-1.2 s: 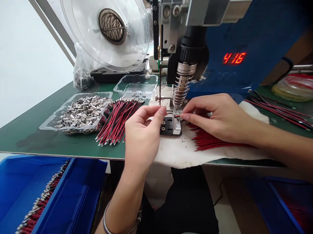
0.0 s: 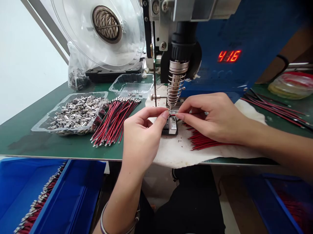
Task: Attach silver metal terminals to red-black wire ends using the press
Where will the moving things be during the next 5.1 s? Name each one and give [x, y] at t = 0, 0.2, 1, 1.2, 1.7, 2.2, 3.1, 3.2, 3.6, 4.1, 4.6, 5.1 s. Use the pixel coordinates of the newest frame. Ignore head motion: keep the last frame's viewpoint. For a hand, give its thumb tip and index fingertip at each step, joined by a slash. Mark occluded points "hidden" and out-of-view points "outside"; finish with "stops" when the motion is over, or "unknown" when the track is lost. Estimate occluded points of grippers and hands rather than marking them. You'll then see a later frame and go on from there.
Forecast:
right hand: [177, 114]/[180, 121] [175, 114]/[179, 120] [177, 114]/[178, 121] [176, 114]/[178, 121] [176, 114]/[178, 121] [173, 113]/[179, 121] [170, 114]/[178, 122] [170, 114]/[179, 122] [164, 113]/[179, 122] [169, 114]/[178, 121] [171, 114]/[178, 121] [174, 115]/[176, 122]

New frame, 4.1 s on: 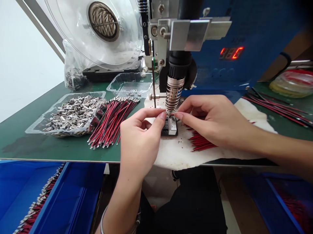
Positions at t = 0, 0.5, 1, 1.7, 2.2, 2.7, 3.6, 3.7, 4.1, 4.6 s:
red-black wire: [174, 115] [174, 115] [174, 114] [185, 113] [192, 115] [190, 114] stops
left hand: [167, 113]/[166, 115] [168, 113]/[167, 116] [167, 112]/[165, 114] [169, 111]/[167, 113] [170, 112]/[168, 118] [170, 111]/[167, 117] [158, 102]/[157, 128] stops
right hand: [169, 114]/[178, 122] [171, 114]/[178, 122] [174, 115]/[176, 122] [176, 115]/[176, 122] [179, 115]/[175, 120] stops

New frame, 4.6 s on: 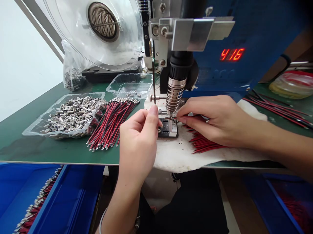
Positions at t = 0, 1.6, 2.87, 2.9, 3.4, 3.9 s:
red-black wire: [190, 116] [182, 152] hidden hidden hidden hidden
silver metal terminal: [170, 118] [182, 95] hidden hidden hidden hidden
red-black wire: hidden [195, 123] [184, 121] [184, 121] [182, 121] [180, 122]
left hand: [159, 105]/[158, 130] [178, 145]/[188, 164] [76, 102]/[67, 114] [71, 102]/[64, 115] [83, 120]/[80, 120] [110, 107]/[110, 98]
right hand: [182, 117]/[178, 126] [202, 130]/[208, 142] [191, 121]/[194, 128] [191, 120]/[195, 127] [187, 121]/[188, 126] [182, 118]/[181, 124]

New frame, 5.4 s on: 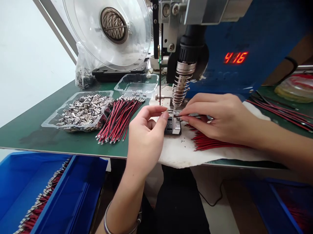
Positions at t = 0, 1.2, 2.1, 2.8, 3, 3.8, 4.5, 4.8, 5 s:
red-black wire: [188, 116] [183, 115] [180, 115] [180, 115] [183, 116] [180, 115] stops

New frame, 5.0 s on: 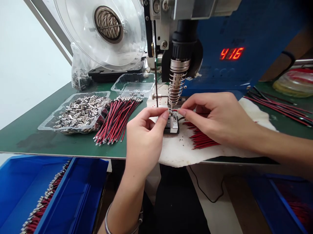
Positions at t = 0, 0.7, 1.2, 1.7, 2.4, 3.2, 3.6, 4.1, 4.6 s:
right hand: [179, 110]/[181, 118] [178, 113]/[180, 121] [177, 112]/[181, 120] [177, 112]/[180, 120] [178, 112]/[180, 121] [179, 113]/[180, 121] [179, 113]/[182, 121] [178, 112]/[181, 121] [171, 113]/[180, 122]

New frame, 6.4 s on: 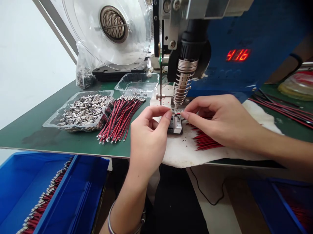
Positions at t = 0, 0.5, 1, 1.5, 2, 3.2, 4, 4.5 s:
red-black wire: [180, 114] [189, 113] [189, 113] [192, 113] [193, 114] [193, 114] [194, 114] [196, 114]
left hand: [173, 110]/[171, 113] [173, 111]/[171, 114] [173, 111]/[170, 114] [175, 112]/[171, 116] [173, 107]/[169, 115] [167, 104]/[167, 121] [166, 105]/[167, 122] [164, 105]/[167, 121]
right hand: [179, 114]/[184, 122] [185, 114]/[183, 117] [185, 113]/[183, 118] [185, 114]/[182, 119] [185, 113]/[182, 120] [186, 113]/[183, 121] [187, 114]/[183, 120] [189, 114]/[186, 120]

